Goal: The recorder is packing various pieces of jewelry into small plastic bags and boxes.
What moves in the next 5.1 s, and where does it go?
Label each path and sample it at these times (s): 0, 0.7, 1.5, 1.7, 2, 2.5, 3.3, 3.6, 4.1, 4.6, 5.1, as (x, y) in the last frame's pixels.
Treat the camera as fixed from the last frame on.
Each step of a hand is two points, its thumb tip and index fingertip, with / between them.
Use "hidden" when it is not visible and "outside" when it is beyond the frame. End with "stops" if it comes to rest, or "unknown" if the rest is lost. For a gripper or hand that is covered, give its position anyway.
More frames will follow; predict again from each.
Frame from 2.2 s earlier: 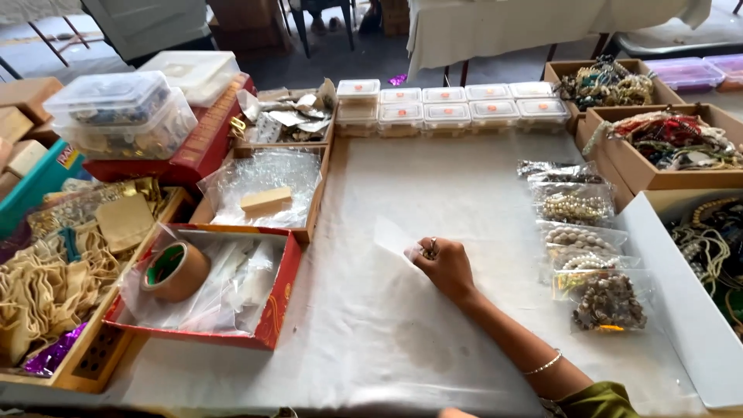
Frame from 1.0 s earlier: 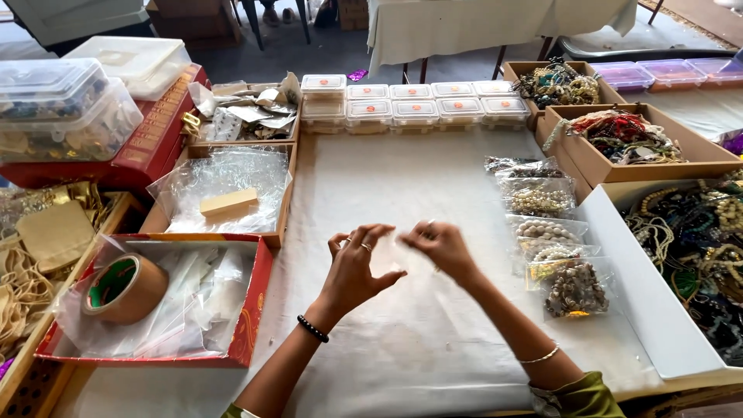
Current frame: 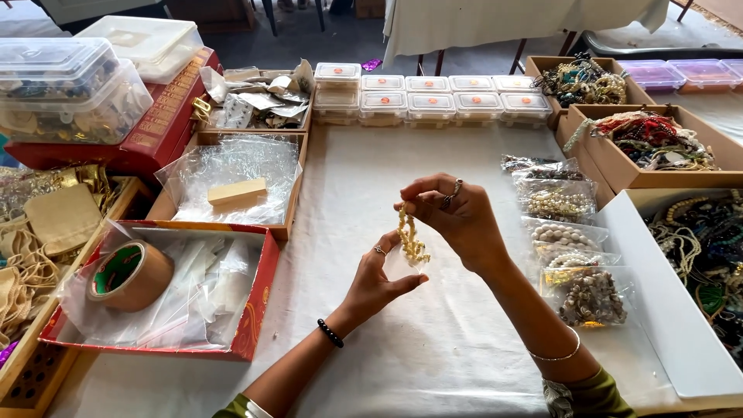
small clear plastic bag: (405, 265) (415, 268) (420, 276) (418, 274) (403, 261) (396, 258) (405, 253) (399, 256) (397, 239) stops
pale yellow bead strand: (410, 238) (442, 214) (454, 215) (441, 218) (418, 223) (398, 244) (411, 259) (399, 260) (398, 249) stops
left hand: (428, 280)/(410, 236) (434, 289)/(424, 245) (441, 298)/(430, 252) (440, 293)/(425, 246) (430, 277)/(407, 232) (420, 266)/(392, 226) (408, 254)/(403, 240) (387, 239)/(405, 244) (387, 236)/(397, 235) (392, 247)/(389, 229) (382, 238)/(374, 244)
right hand: (414, 202)/(407, 193) (449, 179)/(450, 177) (472, 173)/(482, 173) (458, 177)/(466, 176) (429, 186)/(430, 183) (397, 222)/(395, 217) (414, 250)/(413, 236) (420, 233)/(413, 237) (419, 237)/(416, 232) (418, 235)/(419, 233) (419, 235)/(425, 234)

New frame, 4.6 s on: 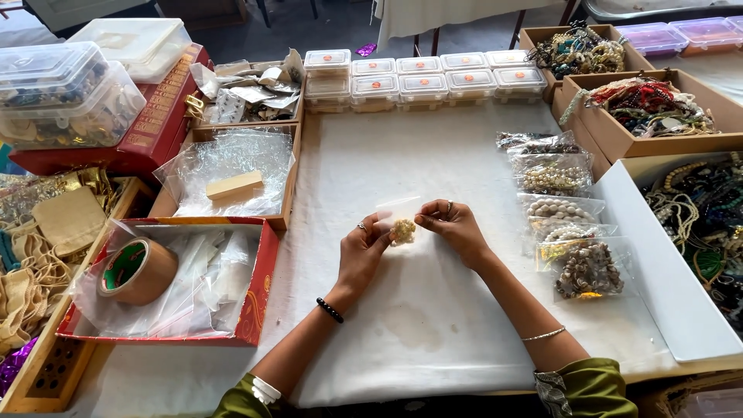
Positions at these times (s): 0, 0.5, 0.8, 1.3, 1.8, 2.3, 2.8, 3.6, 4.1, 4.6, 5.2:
small clear plastic bag: (401, 223) (400, 220) (402, 222) (400, 218) (398, 224) (399, 224) (399, 229) (399, 227) (414, 206) stops
pale yellow bead strand: (402, 231) (400, 227) (402, 229) (400, 227) (398, 230) (399, 230) (399, 230) (401, 229) (414, 210) stops
left hand: (393, 232)/(389, 213) (383, 223)/(375, 230) (385, 227)/(384, 216) (383, 224)/(380, 215) (382, 224)/(384, 214) (385, 225)/(385, 215) (385, 225)/(384, 218) (392, 231)/(379, 203) (376, 230)/(360, 196) (55, 253)/(42, 260) outside
right hand: (419, 219)/(419, 216) (419, 218)/(425, 216) (420, 217)/(417, 210) (420, 217)/(416, 207) (416, 221)/(412, 214) (416, 221)/(415, 212) (416, 220)/(417, 217) (412, 235)/(405, 215) (420, 216)/(419, 200) (427, 210)/(428, 195) (426, 214)/(427, 197)

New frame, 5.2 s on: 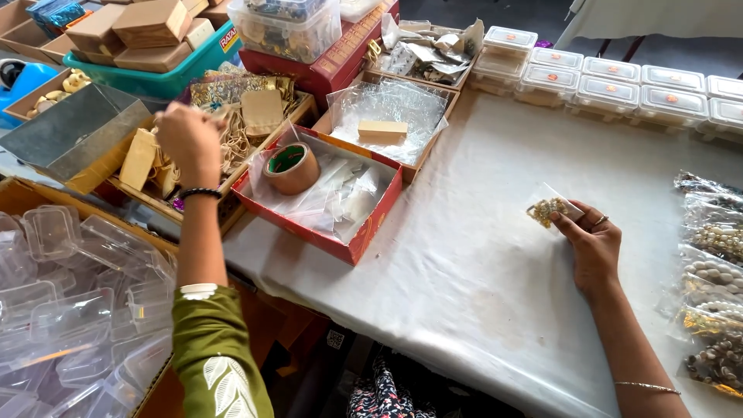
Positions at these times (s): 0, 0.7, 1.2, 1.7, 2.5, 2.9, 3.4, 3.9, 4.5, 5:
small clear plastic bag: (551, 207) (600, 194) (539, 233) (547, 228) hidden hidden hidden hidden hidden hidden
pale yellow bead strand: (547, 210) (596, 200) (537, 236) hidden hidden hidden hidden hidden hidden hidden
beige cloth drawstring pouch: hidden (521, 192) (524, 192) (519, 203) (509, 202) (500, 198) (489, 175) outside (553, 179) (546, 192)
left hand: (218, 116)/(205, 118) (505, 213)/(508, 201) (512, 215)/(506, 210) (535, 234)/(531, 227) (517, 245)/(515, 235) (488, 234)/(500, 229) (484, 202)/(487, 198) (462, 175)/(503, 190) (505, 213)/(526, 222) (486, 218)/(494, 180)
right hand: (556, 217)/(564, 202) (617, 211)/(615, 204) (554, 227)/(557, 222) (560, 222)/(567, 228) (539, 240)/(537, 234) (486, 261)/(509, 236) (491, 213)/(498, 194) (676, 167)/(670, 158) (571, 172)/(581, 164) (559, 240)/(561, 217)

